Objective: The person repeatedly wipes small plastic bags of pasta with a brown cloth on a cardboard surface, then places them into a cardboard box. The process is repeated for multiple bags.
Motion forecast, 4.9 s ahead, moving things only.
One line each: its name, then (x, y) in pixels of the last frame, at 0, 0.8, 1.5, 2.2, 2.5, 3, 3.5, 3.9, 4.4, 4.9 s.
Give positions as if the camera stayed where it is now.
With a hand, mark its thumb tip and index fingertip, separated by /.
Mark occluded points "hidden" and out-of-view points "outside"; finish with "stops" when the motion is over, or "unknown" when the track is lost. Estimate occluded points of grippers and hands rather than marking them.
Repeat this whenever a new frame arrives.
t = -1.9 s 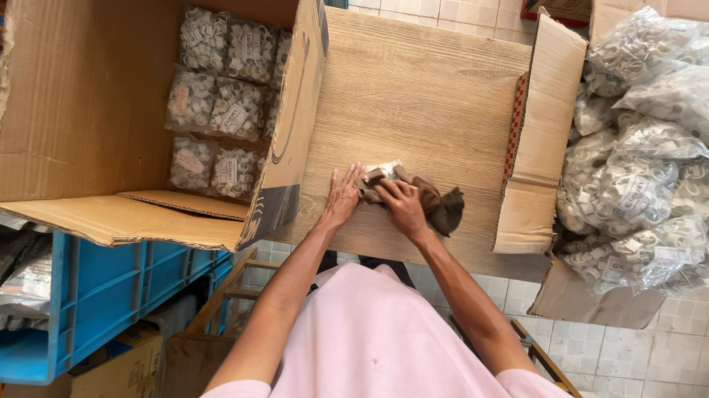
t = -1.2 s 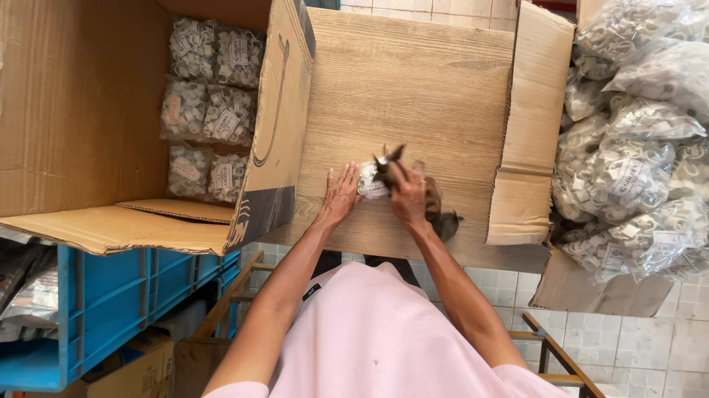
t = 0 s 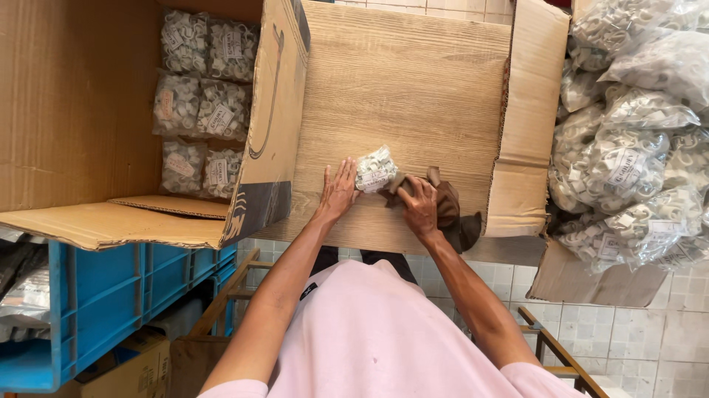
brown cloth: (443, 208) (439, 192) (405, 187) (436, 203) (452, 201) (449, 200) (449, 200) (452, 197) (426, 190) (425, 181)
left hand: (359, 193)/(356, 162) (360, 195)/(355, 163) (352, 198)/(353, 172) (364, 189)/(375, 156) (369, 193)/(375, 159) (377, 192)/(373, 157) (370, 184)/(356, 151) (371, 199)/(371, 160) (368, 199)/(365, 167) (368, 198)/(366, 160)
right hand: (406, 196)/(398, 192) (412, 180)/(404, 166) (365, 194)/(357, 185) (396, 199)/(391, 191) (416, 190)/(415, 166) (371, 176)/(388, 172) (374, 197)/(375, 171) (424, 188)/(427, 166) (388, 180)/(375, 161) (397, 165)/(378, 146)

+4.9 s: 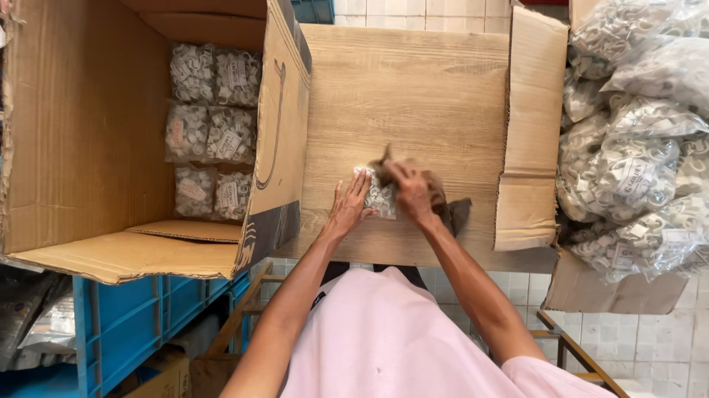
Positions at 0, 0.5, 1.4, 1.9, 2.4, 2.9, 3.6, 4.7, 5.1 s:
brown cloth: (430, 196) (424, 201) (444, 216) (443, 219) (441, 218) (428, 209) (439, 201) (432, 191) (432, 199)
right hand: (402, 180)/(382, 163) (384, 200)/(378, 181) (400, 207)/(394, 201) (399, 220)/(393, 212) (397, 217)/(387, 209) (395, 211)/(385, 201) (404, 190)/(400, 178) (400, 179)/(393, 168) (396, 188)/(389, 177)

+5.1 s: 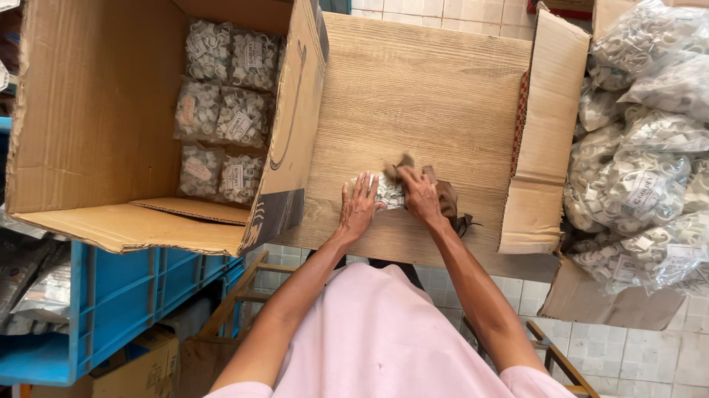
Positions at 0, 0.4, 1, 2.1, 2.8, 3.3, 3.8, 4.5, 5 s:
brown cloth: (439, 197) (440, 197) (438, 204) (432, 195) (423, 189) (430, 181) (442, 190) (443, 196) (440, 207)
left hand: (384, 206)/(377, 177) (383, 205)/(378, 177) (375, 192)/(370, 169) (387, 211)/(371, 179) stops
right hand: (403, 184)/(397, 172) (408, 184)/(401, 168) (407, 201)/(397, 186) (386, 184)/(381, 174) (375, 167)/(372, 163) (381, 169)/(379, 167) (395, 168)/(394, 162) (404, 182)/(398, 168) (398, 197)/(393, 186)

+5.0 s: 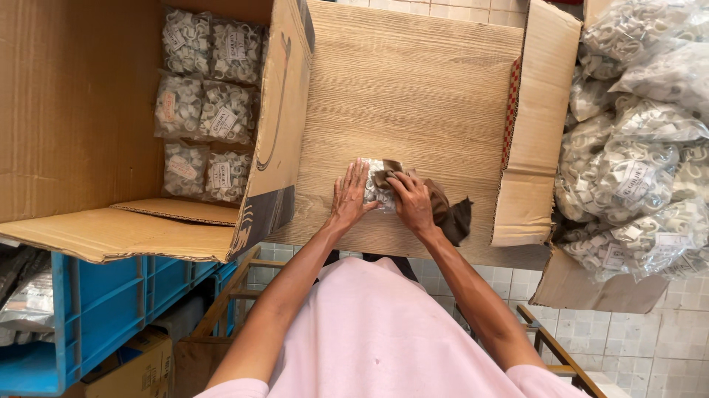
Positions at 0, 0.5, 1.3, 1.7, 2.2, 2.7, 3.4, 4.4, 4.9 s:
brown cloth: (434, 201) (432, 199) (450, 187) (445, 195) stops
small plastic bag of white pieces: (378, 186) (379, 186) (382, 185) (383, 187) (410, 207) (414, 226) (176, 97) (276, 118) (267, 115)
left hand: (380, 207)/(367, 164) (380, 207)/(368, 165) (382, 208)/(372, 171) (369, 210)/(379, 183) (409, 215)/(418, 183) (403, 242)/(429, 239) (183, 131)/(167, 108) (268, 136)/(284, 117) (261, 136)/(265, 97)
right hand: (392, 191)/(387, 181) (394, 188)/(387, 178) (426, 191)/(431, 173) (388, 191)/(392, 191) (407, 219)/(408, 204) (425, 229)/(422, 202) (176, 103)/(186, 60) (287, 111)/(300, 102) (276, 110)/(292, 98)

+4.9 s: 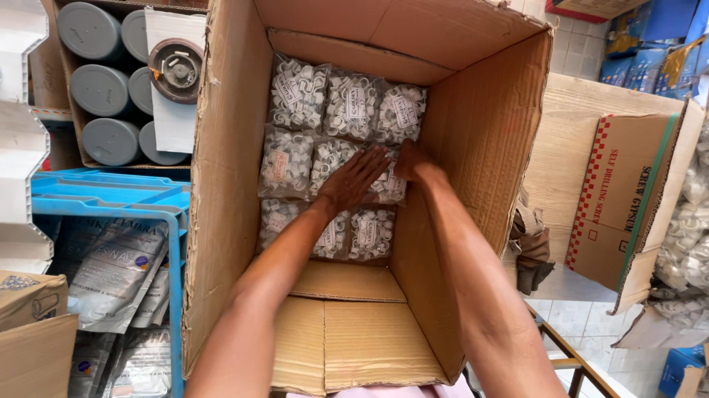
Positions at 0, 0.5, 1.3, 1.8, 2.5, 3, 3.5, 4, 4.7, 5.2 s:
small plastic bag of white pieces: outside outside outside outside outside outside outside (652, 315) (468, 238) (475, 241)
left hand: (379, 199)/(389, 160) (396, 175)/(416, 136) (572, 374)/(601, 360) (536, 318)/(548, 298) outside outside outside (647, 341)/(689, 337) (461, 267)/(484, 250) (465, 265)/(491, 247)
right hand: (395, 171)/(404, 153) (432, 153)/(430, 125) (573, 304)/(571, 278) (556, 320)/(568, 286) outside outside outside (678, 322)/(676, 293) (478, 246)/(484, 230) (515, 249)/(529, 233)

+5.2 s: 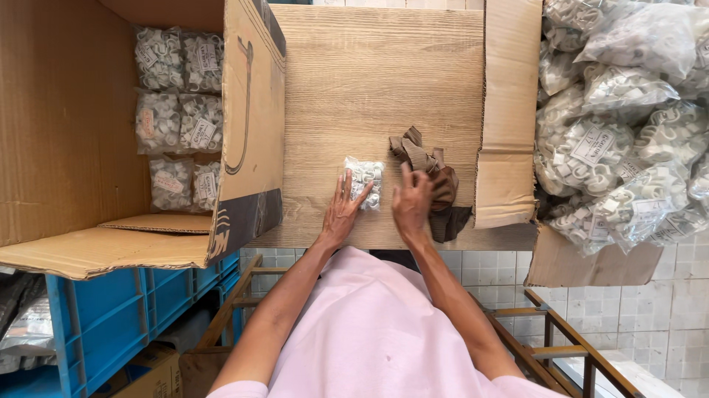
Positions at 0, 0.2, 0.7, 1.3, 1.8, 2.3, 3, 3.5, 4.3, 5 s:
brown cloth: (435, 182) (434, 173) (403, 184) (430, 172) (433, 183) (434, 185) (433, 199) (428, 195) (424, 199) (417, 185)
left hand: (358, 210)/(370, 183) (355, 202)/(371, 186) (346, 201)/(353, 188) (349, 202)/(358, 190) (368, 203)/(361, 177) (367, 201)/(359, 175) (351, 192)/(366, 172) (363, 201)/(357, 168) stops
right hand: (399, 184)/(404, 163) (426, 185)/(429, 163) (372, 183)/(368, 175) (410, 171)/(407, 153) (403, 181)/(413, 175) (406, 172)/(396, 153) (403, 184)/(395, 165) (399, 183)/(389, 166) (390, 190)/(383, 178) (380, 168)/(373, 158)

